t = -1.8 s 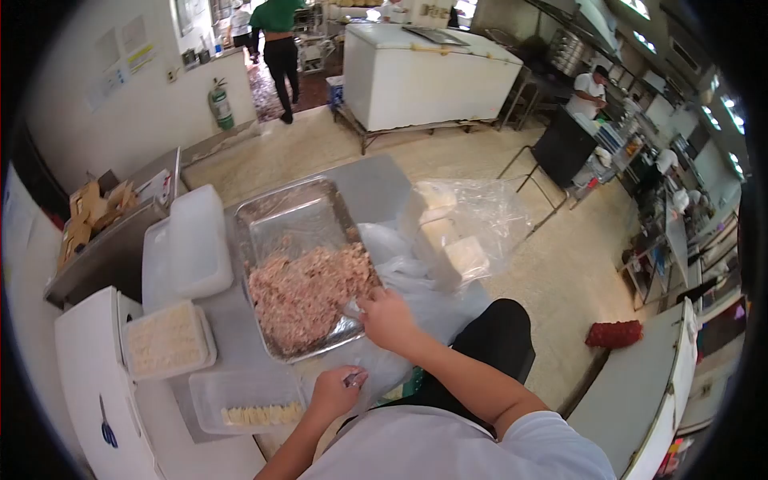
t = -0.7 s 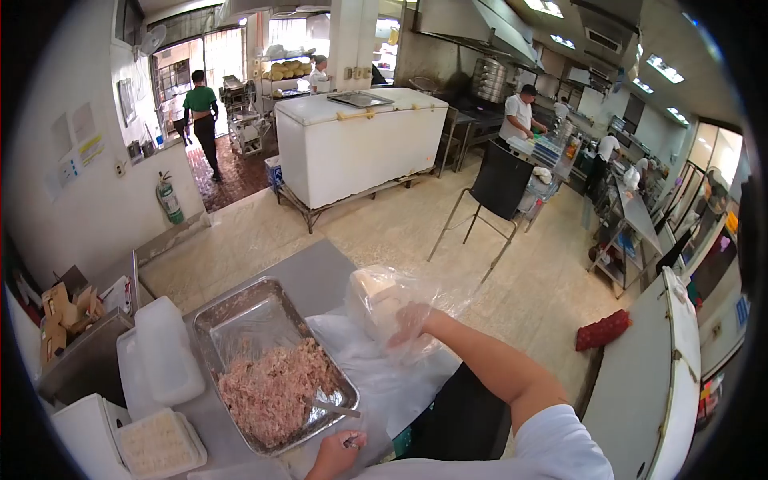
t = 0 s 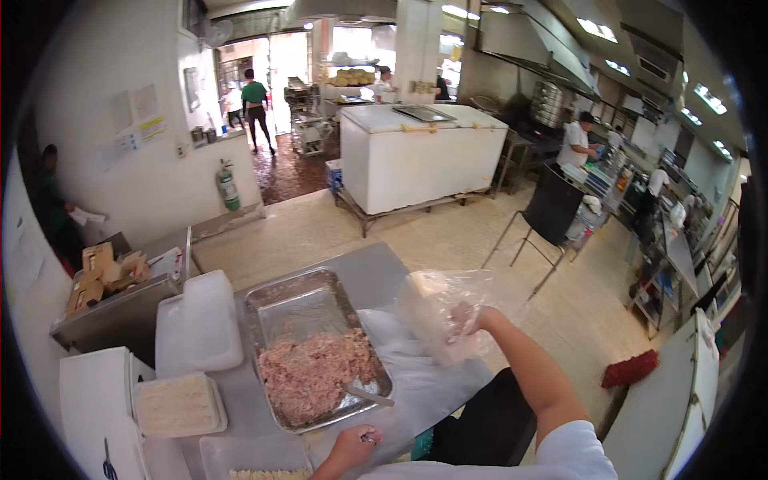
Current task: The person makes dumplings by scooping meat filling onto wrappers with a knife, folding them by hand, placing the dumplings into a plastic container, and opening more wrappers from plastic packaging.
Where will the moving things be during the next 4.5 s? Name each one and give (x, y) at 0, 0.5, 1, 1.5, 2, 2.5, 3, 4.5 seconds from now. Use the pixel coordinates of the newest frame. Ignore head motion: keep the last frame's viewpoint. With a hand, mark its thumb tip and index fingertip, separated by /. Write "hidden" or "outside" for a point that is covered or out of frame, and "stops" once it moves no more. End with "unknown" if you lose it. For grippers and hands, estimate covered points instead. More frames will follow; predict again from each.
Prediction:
stack of square dumpling wrappers: (456, 335) (456, 337) (445, 402) (349, 442) (355, 442) (355, 441) (349, 442) (357, 435)
thin white plastic wrapping: hidden hidden (444, 387) (348, 435) (352, 433) (350, 433) (358, 432) (369, 441)
left hand: (379, 434)/(379, 433) (358, 446)/(358, 445) (348, 450)/(349, 449) (345, 454)/(338, 444) (351, 450)/(343, 444) (343, 449)/(336, 444) (326, 452)/(319, 448) (365, 451)/(350, 426)
right hand: (448, 348)/(457, 326) (460, 322)/(469, 315) (451, 412)/(458, 379) (378, 454)/(366, 442) (371, 434)/(373, 429) (376, 430)/(379, 429) (372, 433)/(377, 424) (380, 433)/(374, 428)

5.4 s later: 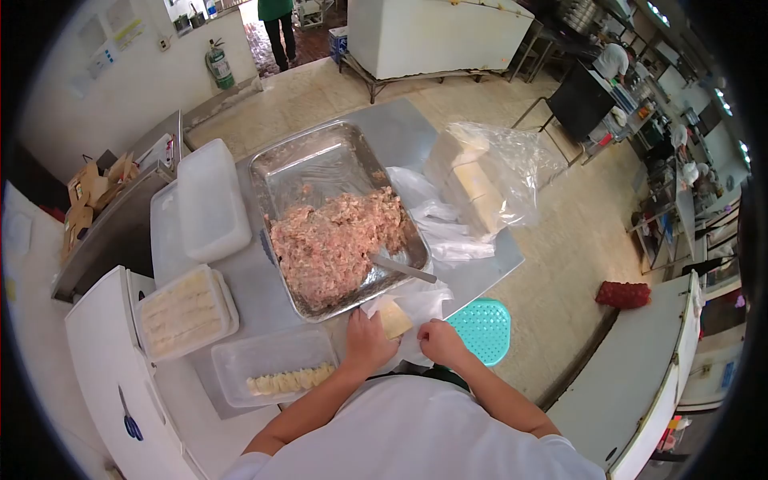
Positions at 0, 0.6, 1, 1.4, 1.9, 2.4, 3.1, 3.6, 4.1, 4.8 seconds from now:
thin white plastic wrapping: (412, 324) (411, 328) (413, 328) (420, 329) (430, 322) (433, 324) (420, 329) (413, 329) (412, 332) (422, 312)
left hand: (398, 332)/(379, 315) (394, 333)/(379, 316) (394, 331)/(380, 313) (401, 328)/(375, 305) (417, 330)/(392, 307) (418, 326)/(392, 306) (411, 334)/(396, 322) (399, 335)/(391, 322) (395, 333)/(391, 327) (405, 338)/(392, 310)
right hand: (424, 338)/(422, 337) (419, 328)/(415, 324) (424, 331)/(420, 325) (450, 335)/(445, 330) (489, 333)/(484, 328) (493, 329)/(488, 326) (442, 286)/(436, 283) (412, 272)/(410, 265) (413, 281)/(413, 274) (425, 307)/(413, 293)

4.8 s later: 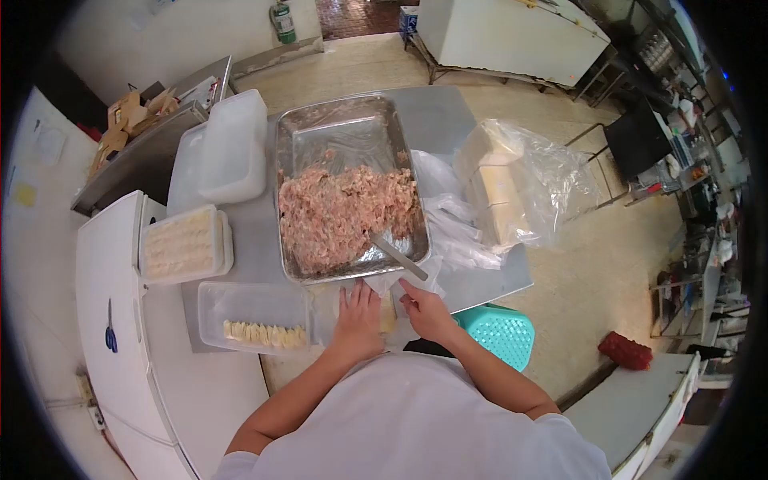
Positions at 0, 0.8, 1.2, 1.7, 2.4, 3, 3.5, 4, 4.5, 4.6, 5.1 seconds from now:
metal table knife: (398, 257) (398, 257) (398, 257) (398, 257) (398, 257) (398, 257) (377, 239) hidden hidden hidden hidden
single dumpling wrapper: hidden hidden hidden hidden hidden (371, 314) (308, 299) (327, 308) (333, 304) (338, 305) (351, 303)
left hand: (380, 327)/(373, 294) (375, 310)/(366, 308) (398, 326)/(382, 312) (383, 320)/(379, 314) (372, 311)/(371, 311) (353, 301)/(360, 300) (285, 292)/(303, 280) (305, 301)/(322, 289) (313, 297)/(327, 285) (317, 298)/(332, 286) (330, 292)/(347, 284)
right hand: (409, 302)/(403, 284) (406, 298)/(399, 283) (406, 297)/(400, 290) (408, 298)/(405, 284) (396, 326)/(392, 318) (402, 324)/(393, 319) (389, 257)/(391, 253) (375, 236)/(374, 230) (428, 196)/(429, 196) (426, 193)/(427, 194) (441, 192)/(441, 187)

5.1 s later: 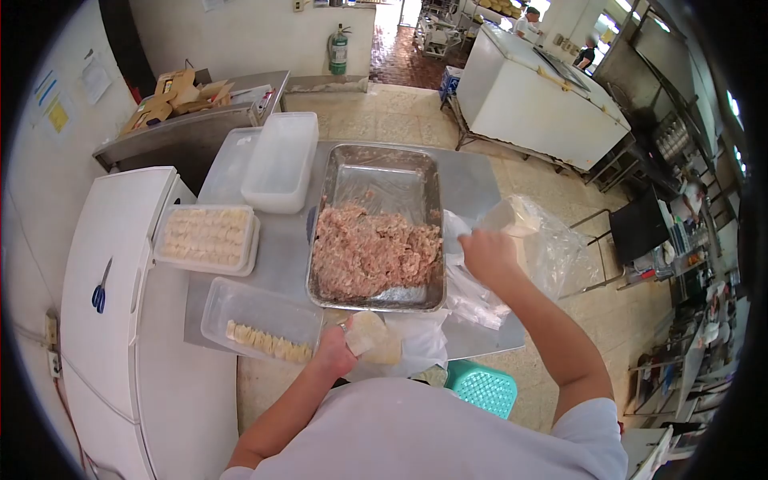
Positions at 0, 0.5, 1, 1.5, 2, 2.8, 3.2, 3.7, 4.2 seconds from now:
metal table knife: hidden (432, 280) hidden hidden hidden (421, 282) (437, 232) (435, 266) (435, 291)
single dumpling wrapper: (366, 332) (379, 327) (377, 328) (377, 327) (378, 327) (374, 327) (371, 326) (373, 326) (353, 324)
left hand: (350, 318)/(365, 314) (363, 311)/(380, 310) (362, 312)/(378, 309) (361, 311)/(379, 308) (361, 311)/(379, 308) (357, 308)/(376, 308) (357, 310)/(375, 309) (355, 312)/(373, 309) (331, 312)/(352, 303)
right hand: (471, 250)/(470, 246) (443, 292)/(446, 292) (454, 232)/(456, 235) (461, 271)/(461, 273) (429, 280)/(425, 273) (433, 283)/(429, 278) (458, 244)/(453, 239) (458, 280)/(448, 273) (468, 302)/(454, 292)

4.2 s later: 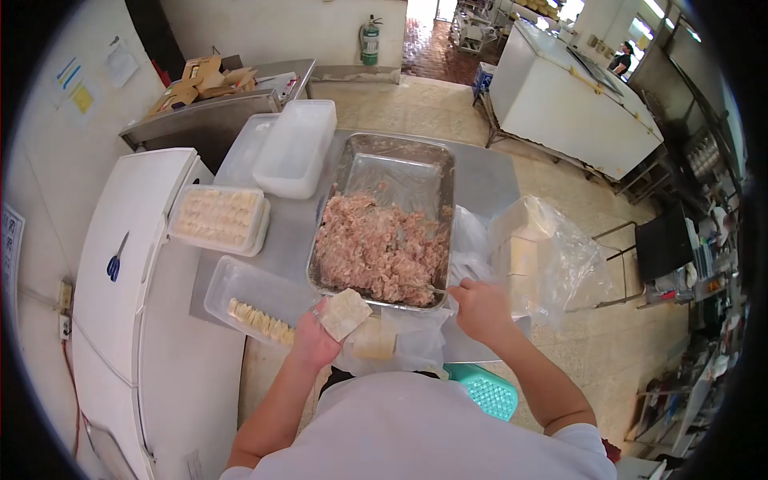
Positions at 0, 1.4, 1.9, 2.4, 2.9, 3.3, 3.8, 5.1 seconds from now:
metal table knife: (432, 289) (401, 285) (384, 282) (385, 288) (366, 291) (363, 293) (426, 311) (398, 302)
single dumpling wrapper: (344, 313) (373, 277) (366, 269) (347, 270) (349, 272) (344, 274) (321, 279) (334, 288)
left hand: (324, 299)/(346, 292) (354, 262)/(378, 256) (342, 253)/(368, 248) (324, 255)/(347, 253) (320, 250)/(350, 250) (335, 259)/(344, 259) (306, 263)/(321, 259) (320, 274)/(335, 271)
right hand: (465, 305)/(452, 292) (415, 319)/(407, 299) (419, 315)/(412, 298) (428, 315)/(416, 299) (405, 321)/(394, 306) (399, 320)/(388, 309) (453, 325)/(443, 317) (433, 320)/(423, 312)

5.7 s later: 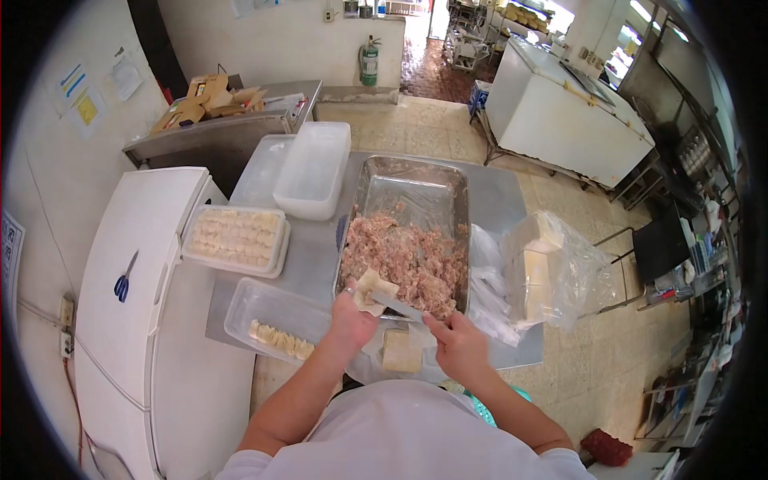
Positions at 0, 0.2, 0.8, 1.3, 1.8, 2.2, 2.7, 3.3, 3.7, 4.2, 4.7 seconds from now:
metal table knife: (400, 307) (390, 303) (393, 312) (401, 296) (404, 320) (381, 326) (379, 324) (388, 324) (391, 322) (411, 302) (445, 305)
single dumpling wrapper: (374, 292) (381, 288) (372, 306) (383, 328) (337, 332) (235, 315) (249, 326) (247, 324) (247, 328) (244, 327) hidden
left hand: (351, 281)/(371, 276) (357, 271)/(378, 268) (385, 323)/(375, 306) (403, 343)/(396, 328) (359, 330)/(353, 340) (248, 310)/(246, 322) (246, 325)/(242, 323) (242, 327)/(238, 324) (242, 326)/(237, 325) (217, 309)/(215, 311) (259, 313)/(255, 313)
right hand: (442, 335)/(427, 321) (430, 336)/(417, 319) (439, 331)/(424, 319) (400, 338)/(402, 335) (398, 333)/(397, 326) (390, 344)/(390, 337) (389, 347)/(390, 338) (398, 344)/(398, 338) (405, 339)/(404, 335) (431, 334)/(430, 323) (452, 338)/(455, 323)

